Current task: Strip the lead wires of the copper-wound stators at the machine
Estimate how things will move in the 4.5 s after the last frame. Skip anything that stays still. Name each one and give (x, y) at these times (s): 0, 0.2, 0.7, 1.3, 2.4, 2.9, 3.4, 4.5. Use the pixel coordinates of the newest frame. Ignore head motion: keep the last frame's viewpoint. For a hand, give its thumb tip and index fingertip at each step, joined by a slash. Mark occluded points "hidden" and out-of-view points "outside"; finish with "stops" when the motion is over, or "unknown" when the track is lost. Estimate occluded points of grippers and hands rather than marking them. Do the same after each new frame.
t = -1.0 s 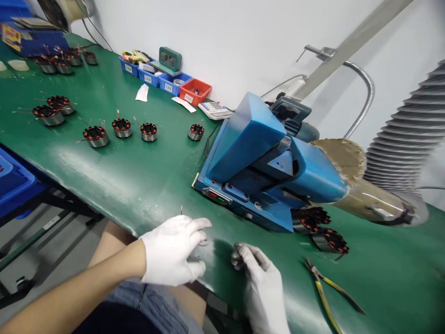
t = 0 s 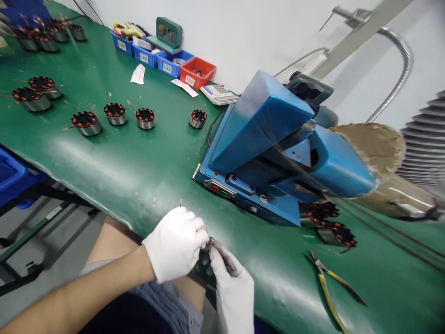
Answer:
left hand: (198, 241)/(199, 244) (199, 241)/(199, 245) (201, 243)/(198, 246) (198, 243)/(197, 247) (199, 243)/(197, 246) (198, 242)/(197, 248) (198, 234)/(206, 228) (192, 243)/(198, 244)
right hand: (209, 249)/(207, 245) (216, 253)/(216, 244) (209, 246)/(205, 239) (206, 246)/(208, 261) (209, 243)/(205, 261) (208, 249)/(206, 245) (229, 256)/(228, 255) (209, 248)/(210, 252)

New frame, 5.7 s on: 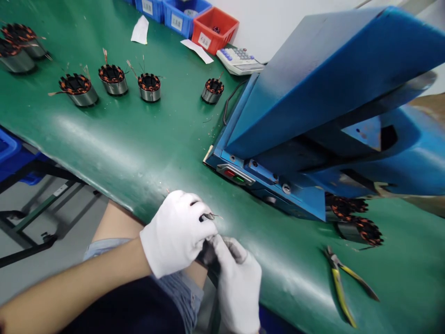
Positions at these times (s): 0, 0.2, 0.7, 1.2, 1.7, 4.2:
copper-wound stator: (202, 221) (201, 221) (201, 220) (193, 209) hidden (200, 222)
left hand: (204, 232)/(208, 232) (204, 233)/(210, 233) (202, 232)/(206, 233) (192, 240)/(205, 232) (202, 232)/(203, 234) (200, 229)/(207, 234)
right hand: (215, 234)/(211, 250) (220, 238)/(221, 265) (226, 234)/(218, 250) (248, 244)/(244, 234) (206, 238)/(210, 228) unknown

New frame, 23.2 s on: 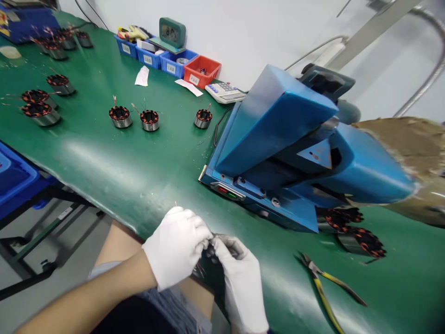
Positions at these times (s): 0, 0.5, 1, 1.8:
right hand: (211, 236)/(211, 242) (211, 248)/(207, 238) (218, 256)/(220, 246) (215, 248)/(212, 245)

